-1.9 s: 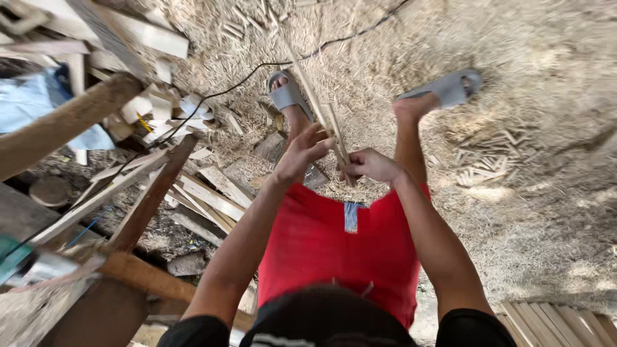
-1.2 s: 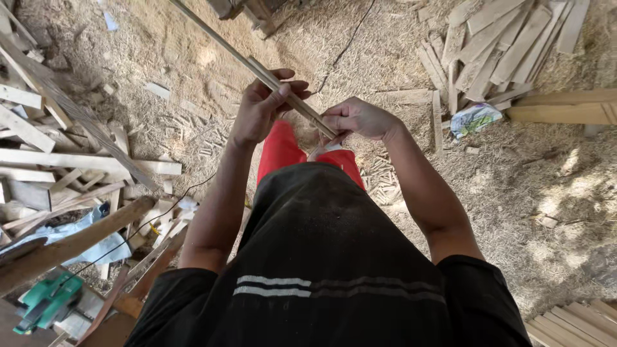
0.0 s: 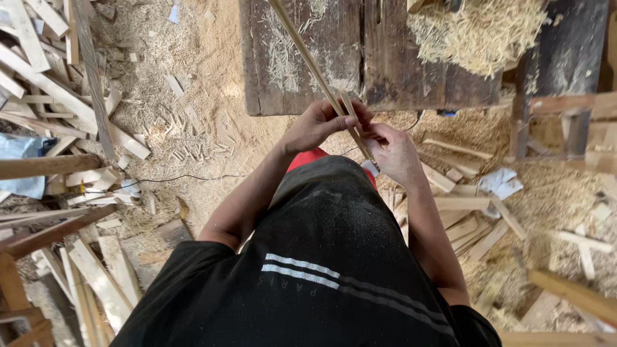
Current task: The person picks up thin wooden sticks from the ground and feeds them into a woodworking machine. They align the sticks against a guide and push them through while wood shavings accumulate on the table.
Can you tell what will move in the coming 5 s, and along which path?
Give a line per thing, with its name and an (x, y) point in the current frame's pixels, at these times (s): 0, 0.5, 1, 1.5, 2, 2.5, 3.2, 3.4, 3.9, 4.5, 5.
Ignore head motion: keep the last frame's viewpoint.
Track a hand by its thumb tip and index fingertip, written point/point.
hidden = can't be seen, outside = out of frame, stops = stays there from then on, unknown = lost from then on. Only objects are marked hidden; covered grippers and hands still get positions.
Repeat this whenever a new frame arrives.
thin wooden sticks: (323, 82) (373, 114) (371, 91) (385, 86) (336, 61) (332, 23) (335, 21) (335, 15) (340, 6) (336, 1) outside
left hand: (352, 122)/(364, 112) (391, 123)/(398, 115) (372, 85)/(378, 85) (379, 108)/(378, 117) (348, 62)/(344, 58) (345, 25)/(350, 11) (347, 24)/(352, 5) (348, 14)/(353, 1) (353, 6)/outside (355, 1)/outside outside
right hand: (365, 142)/(362, 136) (412, 139)/(406, 133) (414, 99)/(417, 88) (419, 73)/(415, 66) (368, 46)/(364, 45) (396, 33)/(409, 22) (394, 30)/(406, 15) (396, 29)/(407, 17) (404, 20)/(408, 13) outside outside

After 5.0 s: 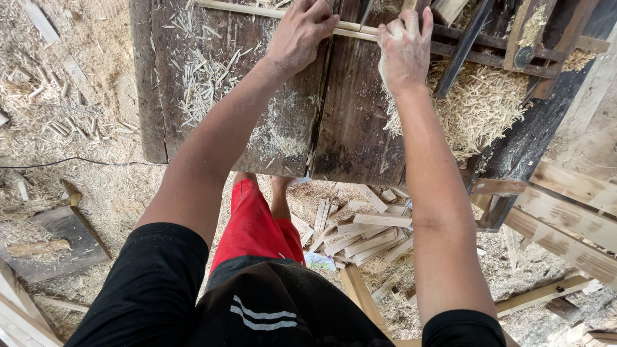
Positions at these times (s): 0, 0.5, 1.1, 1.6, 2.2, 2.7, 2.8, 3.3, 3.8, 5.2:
thin wooden sticks: (294, 17) (291, 40) (291, 122) (286, 110) (287, 85) (301, 58) (308, 48) (313, 40) (315, 39) (290, 131)
left hand: (322, 26)/(335, 19) (325, 49)/(335, 43) (313, 126)/(321, 123) (310, 120)/(312, 115) (326, 91)/(329, 79) (332, 63)/(331, 54) (339, 57)/(339, 46) (348, 55)/(347, 42) (335, 52)/(334, 39) (299, 137)/(304, 133)
right hand: (388, 36)/(382, 32) (377, 64)/(380, 63) (357, 224)/(361, 225) (319, 267)/(330, 262) (344, 96)/(346, 83) (361, 106)/(370, 90) (367, 118)/(372, 105) (372, 68)/(377, 52) (375, 57)/(374, 50) (347, 149)/(344, 137)

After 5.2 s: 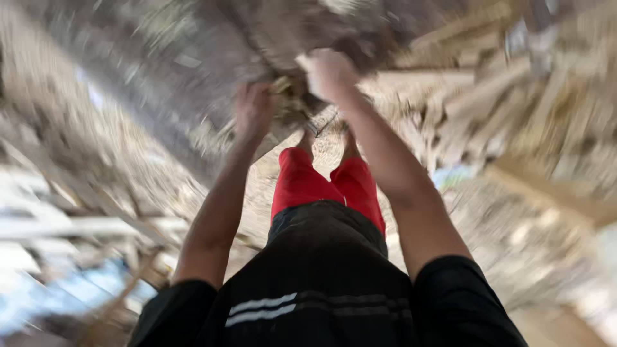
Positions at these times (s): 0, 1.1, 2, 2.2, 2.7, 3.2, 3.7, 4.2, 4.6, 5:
thin wooden sticks: (258, 104) (218, 97) (214, 19) (211, 13) (208, 4) outside (228, 22) outside outside outside
left hand: (271, 101)/(269, 95) (227, 99)/(225, 87) (199, 42)/(197, 42) (192, 39)/(192, 40) (189, 30)/(189, 32) (180, 18)/(182, 21) (218, 33)/(219, 31) (220, 13)/(218, 14) (210, 2)/(208, 5) outside
right hand: (314, 72)/(304, 65) (356, 124)/(364, 112) outside outside outside outside (285, 6)/outside outside outside outside

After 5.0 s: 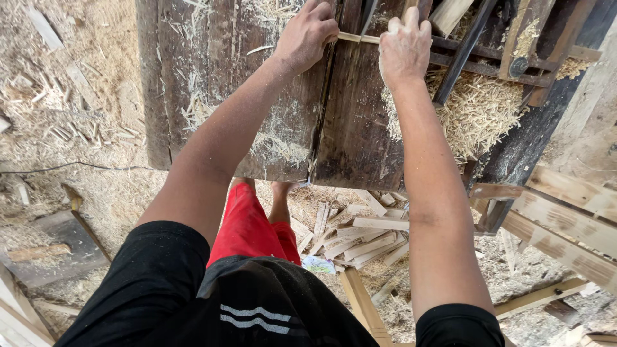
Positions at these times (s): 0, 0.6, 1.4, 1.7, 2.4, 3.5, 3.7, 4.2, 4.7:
thin wooden sticks: (351, 38) (204, 139) outside outside outside outside outside (166, 304) (335, 147)
short wooden dowel pieces: hidden (328, 263) outside outside outside outside outside hidden hidden
left hand: (335, 32)/(330, 35) (194, 148)/(204, 150) outside outside/(4, 302) outside outside outside (156, 292)/(163, 283) (325, 145)/(322, 140)
right hand: (394, 44)/(393, 44) (342, 254)/(337, 249) outside/(276, 337) outside outside outside outside (173, 319)/(174, 316) (345, 148)/(348, 148)

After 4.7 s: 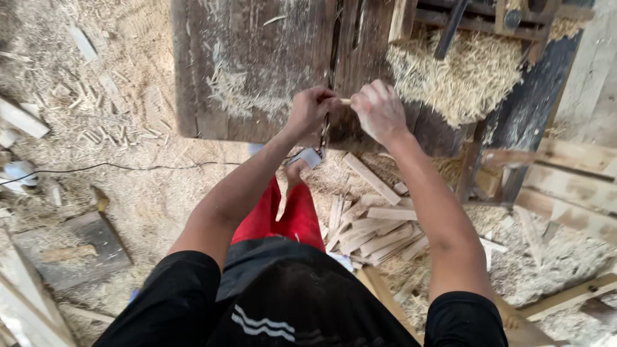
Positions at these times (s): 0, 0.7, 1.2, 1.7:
thin wooden sticks: (345, 101) (374, 27) (374, 16) (375, 13)
left hand: (335, 99)/(332, 97) (265, 72)/(259, 64) (261, 75)/(253, 63) (262, 75)/(253, 64)
right hand: (355, 101)/(357, 102) (383, 25)/(380, 29) (383, 14)/(379, 17) (381, 11)/(379, 12)

